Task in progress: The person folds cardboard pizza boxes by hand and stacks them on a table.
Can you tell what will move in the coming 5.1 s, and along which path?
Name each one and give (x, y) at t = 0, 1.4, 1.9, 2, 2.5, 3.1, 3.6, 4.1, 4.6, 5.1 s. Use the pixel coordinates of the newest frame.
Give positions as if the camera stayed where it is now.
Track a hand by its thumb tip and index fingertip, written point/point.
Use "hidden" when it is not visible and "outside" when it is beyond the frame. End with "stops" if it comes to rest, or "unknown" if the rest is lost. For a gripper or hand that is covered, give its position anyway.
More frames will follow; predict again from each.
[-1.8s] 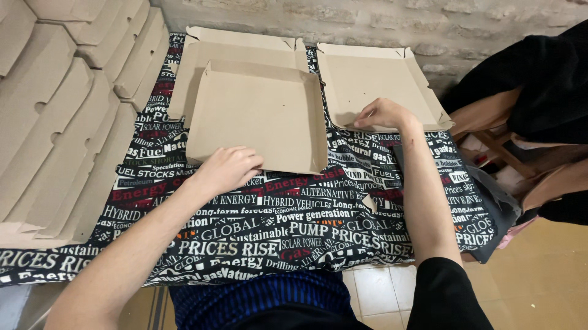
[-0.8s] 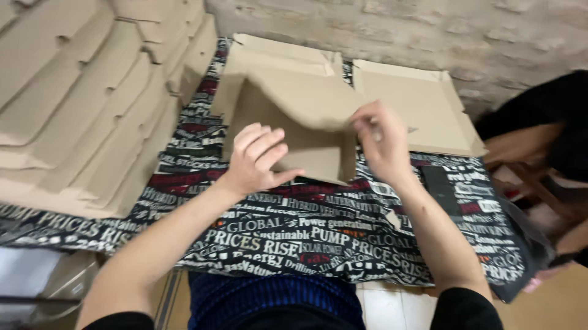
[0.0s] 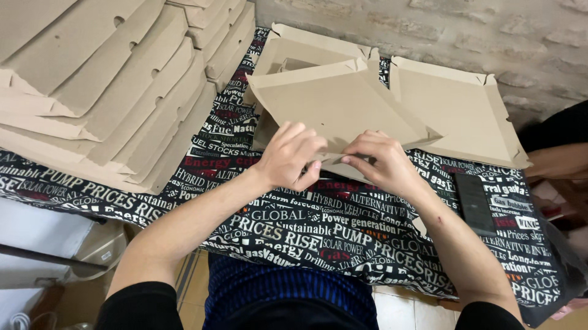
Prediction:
cardboard pizza box lid: (335, 112) (342, 120) (344, 120) (346, 121) (339, 120) (325, 105) (334, 115) (335, 119) (335, 114) (327, 104)
left hand: (320, 161)/(327, 145) (332, 169)/(323, 141) (325, 160)/(308, 161) (326, 163)/(321, 155) (332, 173)/(320, 160) (303, 120)/(297, 126) (327, 161)/(314, 156) (337, 181)/(335, 153) (335, 148)/(329, 144) (295, 114)/(281, 110)
right hand: (343, 158)/(341, 159) (361, 160)/(358, 155) (357, 157)/(359, 160) (356, 159)/(358, 164) (357, 176)/(357, 163) (409, 184)/(391, 144) (356, 154)/(350, 156) (339, 166)/(335, 169) (346, 162)/(342, 155) (392, 153)/(387, 126)

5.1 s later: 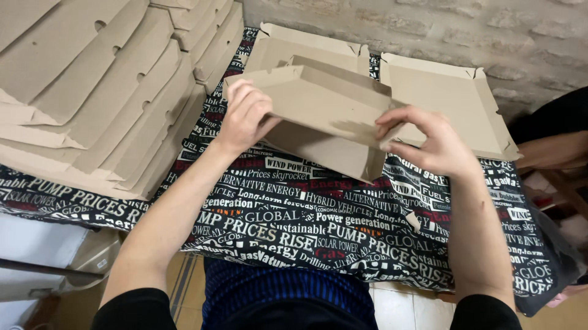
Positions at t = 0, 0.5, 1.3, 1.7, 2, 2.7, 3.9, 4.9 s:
folded cardboard pizza box tray: (326, 138) (326, 138) (326, 138) (326, 138) (326, 138) hidden (345, 90) (318, 156)
cardboard pizza box lid: (317, 103) (319, 114) (322, 115) (324, 115) (325, 115) (353, 112) (355, 69) (318, 147)
left hand: (285, 114)/(272, 111) (321, 173)/(308, 171) (308, 159)/(304, 158) (324, 173)/(318, 156) (315, 159)/(289, 101) (295, 122)/(288, 102) (283, 72)/(262, 40) (257, 193)/(256, 150)
right hand: (383, 149)/(377, 123) (336, 164)/(330, 159) (337, 156)/(335, 161) (332, 165)/(330, 167) (372, 132)/(370, 124) (415, 133)/(415, 127) (411, 103)/(429, 81) (371, 226)/(379, 218)

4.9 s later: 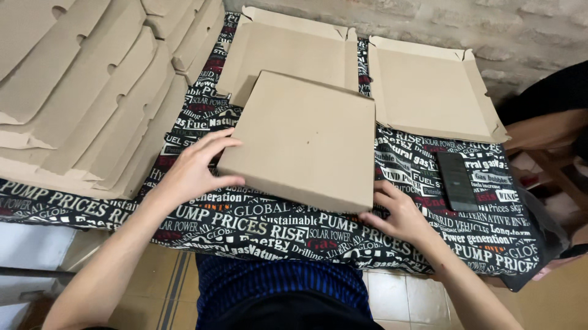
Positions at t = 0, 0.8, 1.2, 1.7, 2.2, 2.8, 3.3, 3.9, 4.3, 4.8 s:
folded cardboard pizza box tray: (303, 147) (313, 136) (315, 134) (313, 132) (309, 125) (306, 123) (303, 119) (352, 79) (359, 97) (314, 81)
cardboard pizza box lid: (305, 136) (315, 127) (317, 126) (314, 123) (308, 117) (306, 116) (305, 110) (352, 69) (359, 85) (314, 71)
left hand: (244, 186)/(241, 142) (250, 166)/(246, 153) (253, 168)/(247, 156) (261, 167)/(255, 149) (257, 169)/(252, 145) (272, 166)/(255, 138) (254, 131)/(240, 115) (275, 122)/(271, 83) (251, 98)/(282, 97) (193, 84)/(180, 41)
right hand: (362, 214)/(370, 206) (369, 196)/(375, 201) (376, 192)/(379, 173) (371, 188)/(371, 181) (372, 172)/(370, 170) (357, 184)/(361, 172) (363, 176)/(369, 149) (404, 131)/(479, 89) (431, 104)/(450, 94) (383, 97)/(403, 74)

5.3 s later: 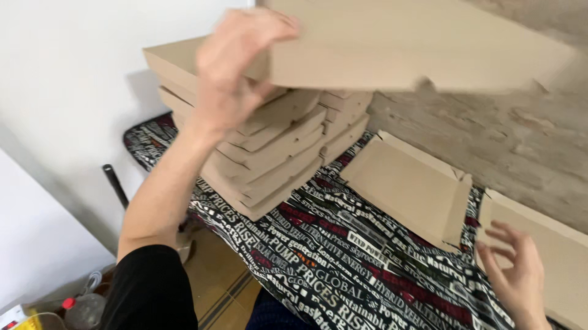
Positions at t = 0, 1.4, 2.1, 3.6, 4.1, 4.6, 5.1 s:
folded cardboard pizza box tray: (404, 55) (232, 63) (246, 84) hidden hidden hidden hidden
cardboard pizza box lid: (404, 44) (233, 57) (243, 81) hidden hidden hidden hidden
cardboard pizza box blank: (409, 188) (406, 184) (405, 184) (403, 193) (403, 198) (405, 207) (427, 215)
left hand: (273, 45)/(294, 34) (214, 80)/(210, 72) (374, 214)/(382, 204) (398, 228)/(400, 223) (399, 244)/(395, 238) (393, 229)/(395, 229) (391, 259)/(391, 224)
right hand: (478, 244)/(496, 223) (425, 243)/(423, 236) (438, 241)/(431, 236) (414, 234)/(418, 223) (404, 248)/(406, 231) (394, 262)/(401, 241) (434, 252)/(431, 250)

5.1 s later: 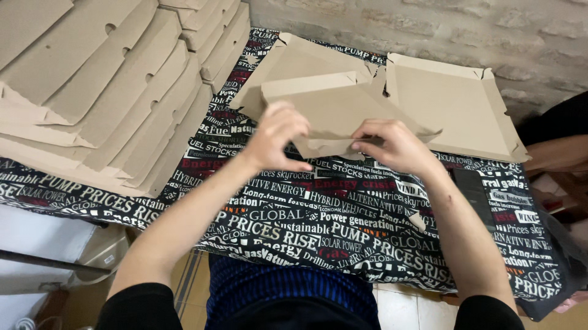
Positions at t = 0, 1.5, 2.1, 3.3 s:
cardboard pizza box blank: (340, 112) (335, 118) (324, 101) (333, 111)
left hand: (320, 172)/(308, 137) (292, 124)/(283, 118) (337, 154)/(329, 150) (316, 140)/(309, 118)
right hand: (354, 148)/(352, 147) (374, 164)/(361, 152) (347, 144)/(346, 145) (343, 140)/(341, 136)

